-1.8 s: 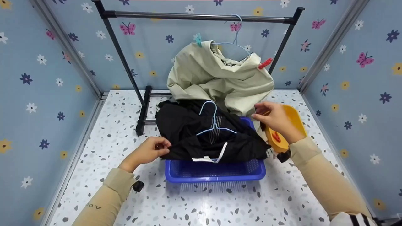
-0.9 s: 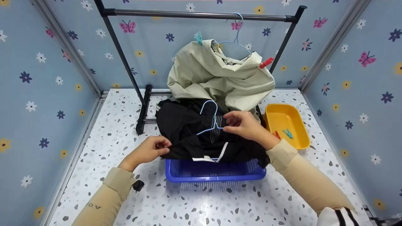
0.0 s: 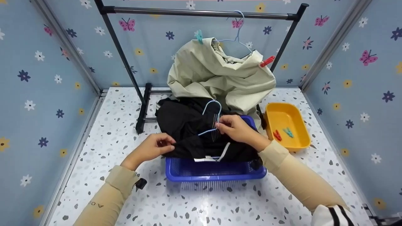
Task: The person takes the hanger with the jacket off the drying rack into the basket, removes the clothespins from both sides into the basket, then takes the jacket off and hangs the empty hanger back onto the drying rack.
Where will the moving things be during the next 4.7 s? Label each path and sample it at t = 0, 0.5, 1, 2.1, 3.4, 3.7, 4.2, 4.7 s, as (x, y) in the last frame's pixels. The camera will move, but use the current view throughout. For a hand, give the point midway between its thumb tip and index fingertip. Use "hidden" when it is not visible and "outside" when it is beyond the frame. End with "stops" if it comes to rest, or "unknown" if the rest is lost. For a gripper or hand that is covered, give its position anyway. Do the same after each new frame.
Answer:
light blue wire hanger: (217, 127) (220, 125) (231, 119) (233, 107) (196, 84) (194, 67) (211, 43) (215, 47)
left hand: (170, 144) (174, 140) (170, 136) (172, 141) stops
right hand: (214, 125) (217, 123) (230, 115) (239, 100) (202, 76) (200, 61) (212, 38) (218, 40)

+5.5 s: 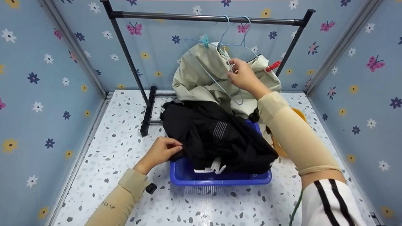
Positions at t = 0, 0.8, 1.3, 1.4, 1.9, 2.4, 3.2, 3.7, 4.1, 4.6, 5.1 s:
light blue wire hanger: (217, 55) (190, 56) (172, 55) (170, 55) (179, 55) (176, 52) stops
left hand: (178, 144) (178, 145) (178, 145) (178, 145) (179, 145) (178, 135) (171, 108) (170, 112) (173, 115) (173, 116) (167, 106)
right hand: (223, 66) (203, 69) (185, 67) (183, 66) (190, 70) (213, 76) (230, 105) (226, 113) (226, 114) (231, 115) (229, 105)

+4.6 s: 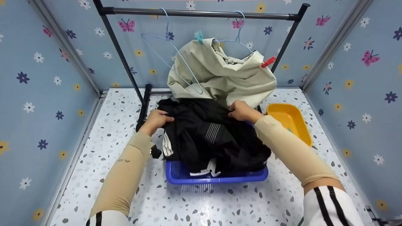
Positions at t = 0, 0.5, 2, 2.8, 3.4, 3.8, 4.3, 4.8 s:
left hand: (168, 114) (162, 104) (196, 138) (203, 148) (174, 115) (169, 120) (164, 121) (171, 104)
right hand: (227, 112) (225, 102) (222, 144) (219, 136) (218, 111) (216, 115) (219, 107) (221, 94)

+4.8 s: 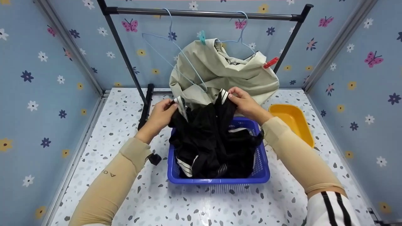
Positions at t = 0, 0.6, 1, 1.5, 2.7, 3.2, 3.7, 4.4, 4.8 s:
black jacket with white stripes: (212, 139) (212, 146) (212, 147) (212, 145) (215, 157) stops
left hand: (174, 104) (207, 151) (206, 143) (175, 108) (200, 147) (199, 162) (201, 161) (189, 127) (174, 116)
right hand: (223, 94) (223, 154) (219, 149) (215, 106) (217, 146) (218, 161) (218, 159) (230, 114) (251, 88)

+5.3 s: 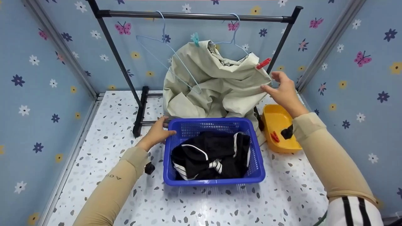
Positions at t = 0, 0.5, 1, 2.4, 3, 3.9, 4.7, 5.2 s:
beige jacket: (217, 81) (217, 81) (216, 82) (216, 80) (225, 80) (233, 89) (227, 100) (224, 112)
light blue wire hanger: (233, 43) (233, 43) (233, 43) (228, 33) (246, 31) (257, 45) (236, 61) (230, 82)
red clothespin: (263, 63) (263, 63) (263, 64) (266, 49) (287, 50) (301, 58) (285, 71) (278, 90)
teal clothespin: (195, 40) (195, 40) (195, 40) (189, 36) (200, 33) (204, 53) (186, 71) (182, 93)
right hand: (261, 77) (260, 71) (254, 68) (257, 55) (276, 56) (289, 66) (275, 80) (268, 99)

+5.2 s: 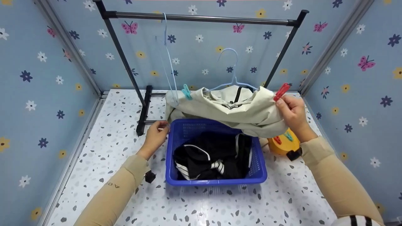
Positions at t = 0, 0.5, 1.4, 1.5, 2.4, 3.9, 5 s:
beige jacket: (227, 112) (223, 119) (222, 119) (222, 120) (214, 130) stops
light blue wire hanger: (234, 83) (226, 101) (237, 95) (234, 97) (219, 122) stops
red clothespin: (282, 92) (270, 108) (277, 108) (276, 110) (260, 127) (258, 127) (269, 114)
teal clothespin: (187, 92) (182, 111) (185, 102) (184, 108) (176, 136) stops
left hand: (164, 122) (175, 118) (174, 109) (173, 115) (170, 143) (170, 141) (171, 140)
right hand: (271, 100) (263, 116) (268, 115) (266, 116) (253, 134) (256, 123) (267, 108)

